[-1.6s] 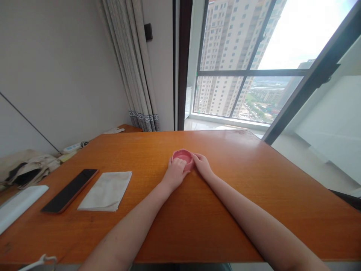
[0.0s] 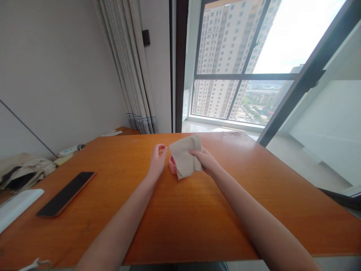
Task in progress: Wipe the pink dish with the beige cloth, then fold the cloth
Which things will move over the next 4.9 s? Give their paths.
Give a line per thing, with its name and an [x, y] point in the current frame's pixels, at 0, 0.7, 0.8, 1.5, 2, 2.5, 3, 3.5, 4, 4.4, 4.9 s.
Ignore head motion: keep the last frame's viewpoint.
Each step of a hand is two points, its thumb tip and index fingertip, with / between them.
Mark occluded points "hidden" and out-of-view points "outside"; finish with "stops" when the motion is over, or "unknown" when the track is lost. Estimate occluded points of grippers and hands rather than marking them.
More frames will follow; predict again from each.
pink dish: [174, 166] [176, 156] [175, 155] stops
beige cloth: [186, 156] [181, 160] [181, 162] [177, 167] [175, 169] [176, 173] [177, 173] [179, 173] [179, 171] [182, 171] [178, 170]
left hand: [167, 148]/[166, 147] [172, 159]/[169, 155] [171, 159]/[169, 154] [172, 158]/[164, 147] [172, 157]/[165, 150] [174, 159]/[163, 146] [173, 160]/[166, 150] [175, 161]/[167, 151] [177, 163]/[171, 148] [177, 161]/[168, 150] [174, 160]/[162, 149]
right hand: [190, 152]/[185, 151] [177, 169]/[174, 167] [176, 169]/[172, 168] [177, 167]/[176, 169] [175, 170]/[175, 172] [174, 172]/[173, 172] [174, 172]/[172, 172] [175, 170]/[172, 170] stops

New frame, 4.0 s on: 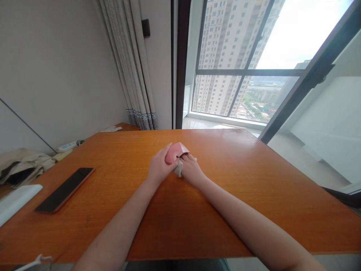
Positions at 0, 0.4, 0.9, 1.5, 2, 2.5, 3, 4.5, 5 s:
beige cloth: [179, 167] [182, 168] [179, 166] [178, 164] [179, 164] [178, 165] [177, 166] [186, 154] [187, 154]
left hand: [178, 159]/[172, 144] [178, 157]/[169, 146] [175, 156]/[162, 145] [174, 156]/[167, 147] [176, 157]/[167, 146] [176, 157]/[168, 147] [173, 154]/[164, 145] [172, 154]/[171, 155] [170, 152]/[175, 148]
right hand: [177, 166]/[173, 164] [177, 167]/[175, 168] [178, 166]/[175, 166] [179, 164]/[177, 163] [179, 163]/[177, 163] [178, 162]/[177, 161] [178, 164]/[178, 165] [186, 160]/[183, 145] [180, 162]/[186, 145]

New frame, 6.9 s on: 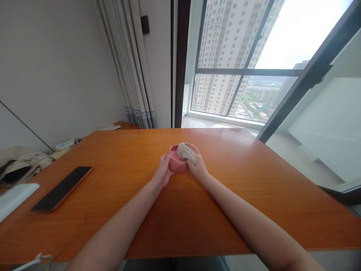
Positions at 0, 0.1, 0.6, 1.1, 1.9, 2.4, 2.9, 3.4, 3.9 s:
pink dish: [178, 159] [182, 160] [172, 156] [174, 152] [175, 159] [181, 158] [183, 157] [182, 158] [181, 155]
beige cloth: [186, 153] [189, 152] [182, 154] [181, 155] hidden hidden [194, 146] [193, 145] hidden
left hand: [174, 153]/[177, 152] [176, 155]/[178, 153] [169, 148]/[175, 147] [168, 149]/[174, 148] [166, 151]/[169, 150] [173, 152]/[178, 154] [170, 151]/[180, 155] [173, 151]/[180, 154] [170, 150]/[174, 149]
right hand: [186, 160]/[181, 152] [189, 158]/[183, 150] [182, 165]/[176, 156] [180, 164]/[173, 162] unknown

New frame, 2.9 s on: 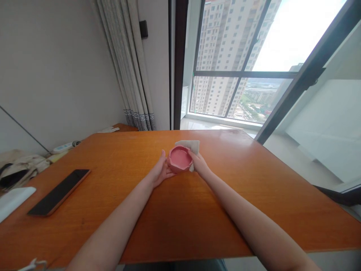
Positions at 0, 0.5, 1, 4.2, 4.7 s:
beige cloth: [191, 148] [190, 147] hidden [186, 146] [189, 159]
left hand: [168, 152]/[178, 157] [170, 153]/[178, 156] [167, 152]/[172, 151] [172, 156]/[174, 156] [174, 158]/[166, 152]

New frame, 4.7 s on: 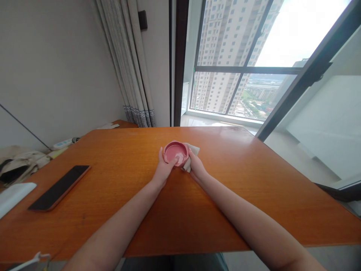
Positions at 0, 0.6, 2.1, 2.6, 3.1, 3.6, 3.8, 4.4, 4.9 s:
pink dish: [175, 154] [177, 160] [164, 148] [219, 142] [233, 147] stops
beige cloth: [191, 156] [190, 152] [179, 169] [179, 169] [179, 169] [179, 169] [180, 170] [171, 167] [180, 164]
left hand: [176, 155]/[167, 149] [170, 154]/[170, 153] [156, 146]/[160, 144] [189, 180]/[187, 174] [188, 185]/[186, 178] [183, 178]/[184, 179] [184, 175]/[185, 176] [152, 155]/[152, 154] [154, 154]/[154, 157]
right hand: [188, 148]/[182, 148] [187, 150]/[182, 150] [185, 150]/[189, 141] [226, 140]/[222, 137] [243, 144]/[241, 141] [246, 146]/[242, 145] [247, 143]/[250, 139] [179, 180]/[176, 168] [187, 170]/[183, 164]

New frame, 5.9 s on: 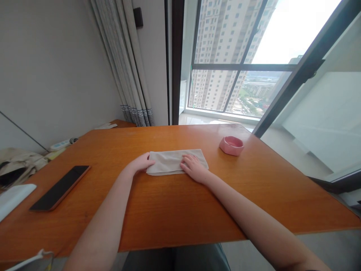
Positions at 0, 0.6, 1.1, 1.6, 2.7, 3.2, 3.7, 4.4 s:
beige cloth: [177, 162] [178, 160] [177, 161] [177, 164] [172, 163] [174, 164] [199, 160] [260, 177]
left hand: [158, 163]/[157, 159] [169, 171]/[172, 170] [166, 169]/[168, 170] [169, 160]/[169, 152] [181, 165]/[185, 163] [169, 159]/[164, 152] [168, 160]/[168, 155] [177, 163]/[178, 161]
right hand: [181, 166]/[181, 165] [186, 170]/[183, 169] [186, 171]/[182, 171] [186, 161]/[189, 153] [183, 167]/[180, 167] [184, 161]/[181, 160] [185, 176]/[186, 163] [182, 166]/[175, 153]

